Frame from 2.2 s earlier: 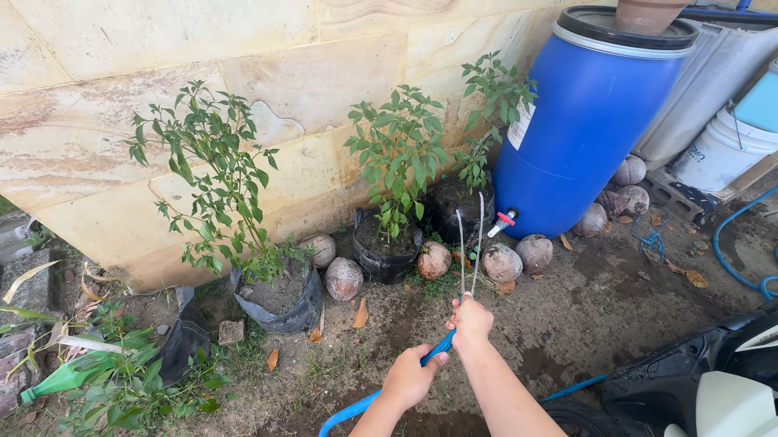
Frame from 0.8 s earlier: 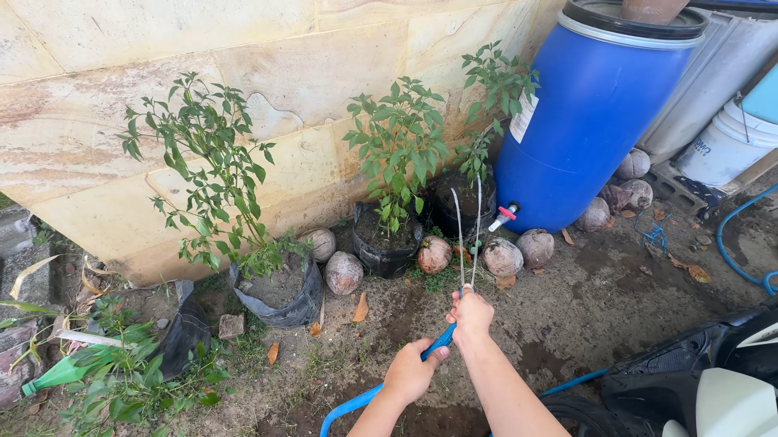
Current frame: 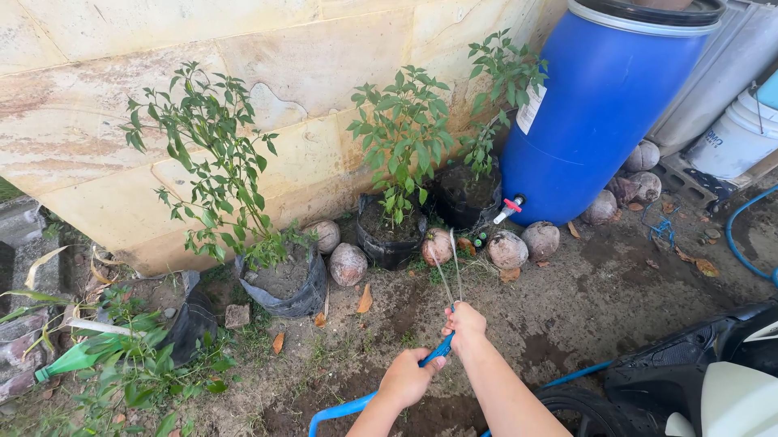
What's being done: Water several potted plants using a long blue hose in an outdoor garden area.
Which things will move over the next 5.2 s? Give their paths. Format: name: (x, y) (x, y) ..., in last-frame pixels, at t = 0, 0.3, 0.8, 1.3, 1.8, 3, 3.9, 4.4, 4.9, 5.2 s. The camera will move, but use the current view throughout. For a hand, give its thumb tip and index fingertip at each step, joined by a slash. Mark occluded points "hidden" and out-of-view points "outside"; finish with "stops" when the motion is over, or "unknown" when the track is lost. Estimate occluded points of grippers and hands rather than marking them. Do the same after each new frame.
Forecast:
long blue garden hose: (363, 403) (361, 402) (360, 403) (361, 400) (364, 402) (345, 412) (337, 414) (334, 415) stops
left hand: (443, 360)/(433, 370) (440, 357)/(429, 370) (440, 359)/(430, 370) (439, 356)/(432, 361) (440, 354)/(433, 360) (421, 359)/(414, 368) (413, 362)/(408, 369) (407, 360)/(402, 366) (403, 360)/(399, 363) (399, 362)/(396, 366)
right hand: (455, 303)/(452, 308) (453, 297)/(448, 304) (456, 300)/(451, 307) (459, 295)/(452, 302) (455, 287)/(448, 296) (428, 292)/(423, 302) (423, 294)/(418, 303) (415, 292)/(409, 303) (409, 292)/(405, 302) (407, 296)/(404, 305)

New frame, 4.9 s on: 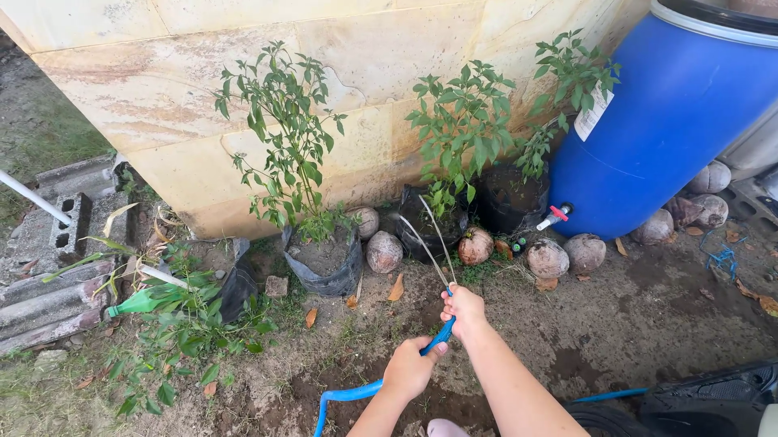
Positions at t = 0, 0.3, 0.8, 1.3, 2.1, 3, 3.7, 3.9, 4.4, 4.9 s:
long blue garden hose: (367, 390) (364, 391) (354, 378) (363, 383) (377, 419) (347, 417) outside stops
left hand: (444, 346)/(438, 349) (440, 348)/(435, 351) (429, 341)/(423, 348) (442, 348)/(436, 352) (469, 390)/(460, 393) (434, 390)/(427, 392) (360, 408)/(355, 410) stops
right hand: (451, 284)/(446, 293) (448, 288)/(444, 296) (453, 291)/(448, 295) (464, 291)/(459, 297) (479, 312)/(473, 319) (461, 314)/(454, 321) (370, 320)/(368, 330) stops

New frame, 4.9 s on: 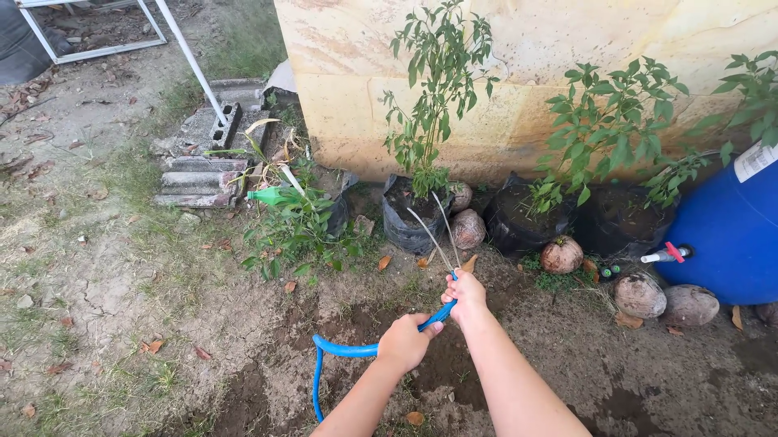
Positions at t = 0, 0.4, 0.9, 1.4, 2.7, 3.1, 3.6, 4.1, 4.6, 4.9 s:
long blue garden hose: (362, 351) (360, 353) (358, 353) (359, 353) (359, 341) (365, 338) (366, 348) (367, 346) (366, 346) (435, 302)
left hand: (440, 326)/(434, 326) (437, 327)/(430, 331) (437, 328)/(429, 329) (437, 327)/(428, 333) (432, 305)/(426, 301) (439, 302)/(431, 294) (440, 314)/(434, 310) (443, 314)/(435, 313) (439, 313)/(435, 307) (441, 309)/(433, 300)
right hand: (457, 269)/(452, 276) (454, 269)/(449, 276) (453, 270)/(449, 275) (453, 269)/(450, 275) (449, 232)/(440, 246) (457, 225)/(446, 242) (451, 239)/(444, 254) (455, 238)/(449, 252) stops

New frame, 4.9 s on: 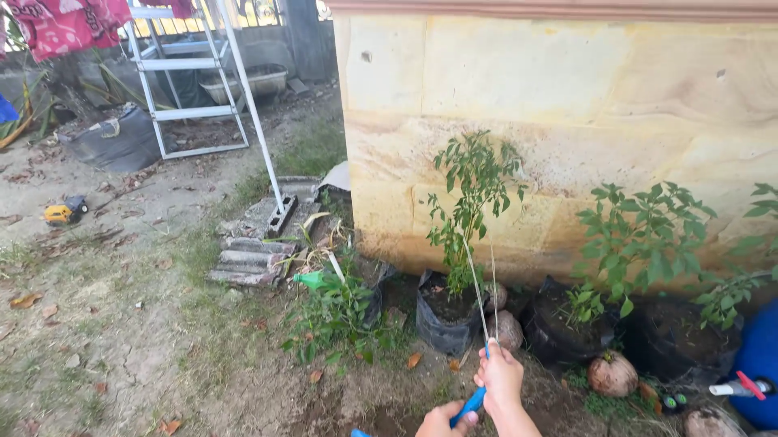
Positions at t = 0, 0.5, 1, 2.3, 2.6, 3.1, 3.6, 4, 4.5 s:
long blue garden hose: (468, 408) (472, 398) (509, 426) outside outside outside outside outside outside
left hand: (474, 417)/(466, 405) (475, 407)/(470, 399) (515, 434)/(510, 422) outside outside outside outside outside outside
right hand: (492, 339)/(483, 352) (490, 335)/(481, 350) (560, 366)/(543, 377) (617, 413)/(598, 422) (653, 436)/outside outside (562, 413)/(551, 423) (488, 396)/(480, 409) (482, 388)/(475, 399)

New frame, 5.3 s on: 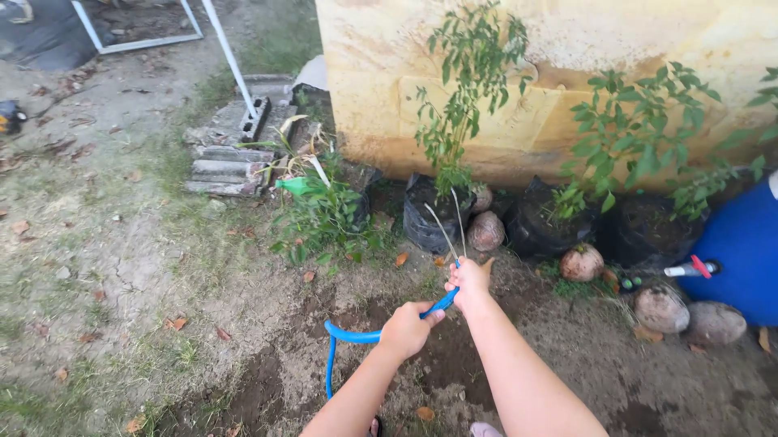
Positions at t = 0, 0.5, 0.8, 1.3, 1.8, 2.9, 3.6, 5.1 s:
long blue garden hose: (366, 336) (358, 341) (342, 363) (326, 363) (326, 362) (311, 358) (298, 329) (319, 260)
left hand: (442, 314)/(436, 308) (432, 317)/(425, 315) (413, 319)/(407, 322) (393, 317)/(387, 318) (394, 317)/(389, 320) (370, 304)/(369, 314) (357, 238)/(366, 246) (336, 212)/(340, 220)
right hand: (460, 258)/(457, 263) (449, 258)/(444, 267) (412, 257)/(409, 269) (396, 253)/(392, 267) (398, 255)/(394, 268) (379, 251)/(375, 263) (365, 239)/(359, 249) (358, 215)/(355, 222)

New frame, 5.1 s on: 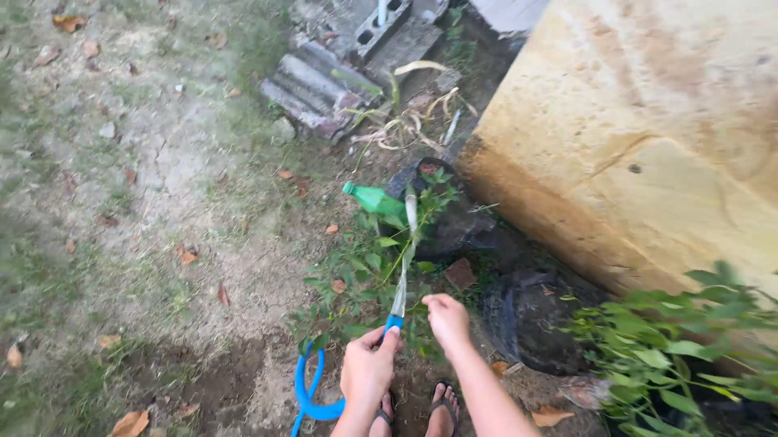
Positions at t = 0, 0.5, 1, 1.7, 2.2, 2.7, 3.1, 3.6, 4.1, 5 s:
long blue garden hose: (325, 412) (329, 389) (333, 376) (312, 385) (333, 380) (335, 374) (332, 371) (331, 376) (322, 425) outside
small bushy chili plant: (371, 277) (371, 277) (357, 266) (371, 182) (442, 182) (396, 172) (393, 176) (390, 184) stops
left hand: (394, 330)/(395, 334) (386, 312)/(386, 314) (387, 298)/(388, 300) (368, 302)/(371, 297) (396, 303)/(401, 301) (394, 296)/(399, 295) (388, 292)/(391, 292) (387, 295)/(391, 293) (396, 334)/(403, 336) outside
right hand: (430, 299)/(422, 303) (396, 272)/(395, 279) (384, 259)/(386, 271) (376, 189)/(367, 192) (447, 172)/(445, 173) (398, 156)/(401, 164) (414, 167)/(414, 168) (447, 187)/(455, 190) (427, 271)/(414, 275) (457, 407)/(434, 418)

